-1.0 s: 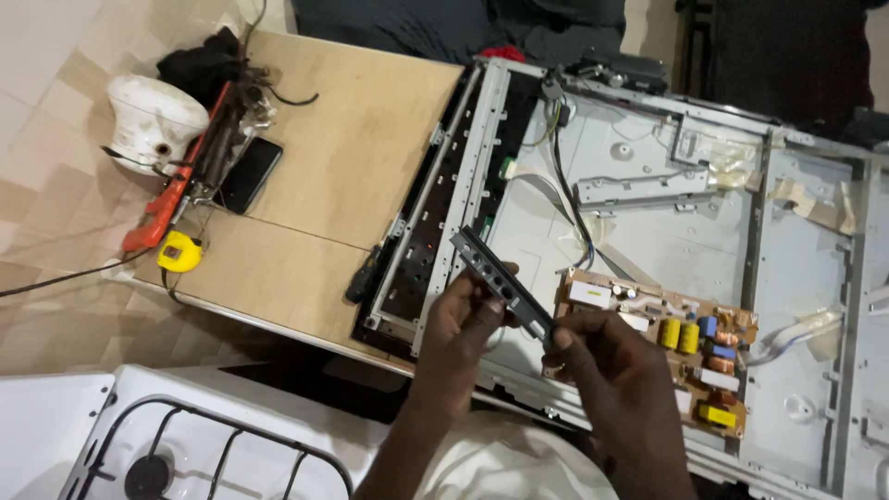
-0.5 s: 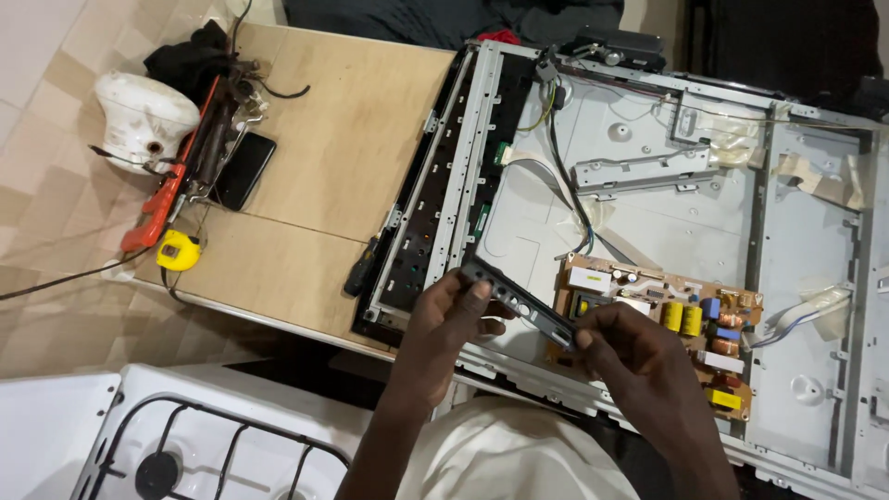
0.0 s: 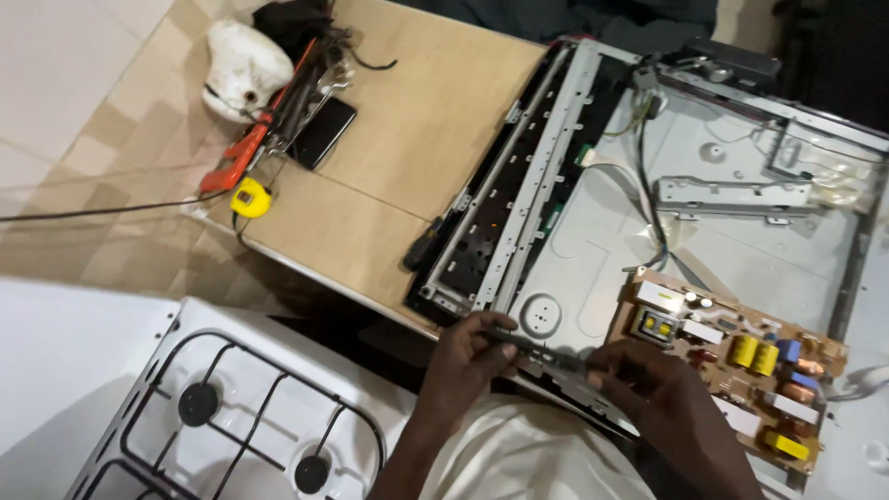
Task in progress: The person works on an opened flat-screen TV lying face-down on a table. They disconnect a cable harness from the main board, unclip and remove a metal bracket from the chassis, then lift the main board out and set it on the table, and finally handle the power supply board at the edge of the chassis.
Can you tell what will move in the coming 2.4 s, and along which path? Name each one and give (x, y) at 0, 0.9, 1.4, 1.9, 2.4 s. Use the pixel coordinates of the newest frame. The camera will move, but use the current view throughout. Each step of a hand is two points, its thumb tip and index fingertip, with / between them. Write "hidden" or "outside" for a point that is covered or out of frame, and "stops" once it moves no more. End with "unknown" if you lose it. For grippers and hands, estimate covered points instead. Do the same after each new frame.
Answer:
black plastic port cover strip: (539, 353) (509, 374) (523, 371) (527, 369) (548, 386)
left hand: (513, 350)/(513, 327) (484, 361)/(472, 341) (496, 359)/(477, 339) (506, 361)/(485, 347) (515, 385)/(490, 377)
right hand: (589, 379)/(585, 373) (552, 407)/(565, 388) (557, 403)/(575, 391) (572, 408)/(585, 399) (607, 393)/(611, 381)

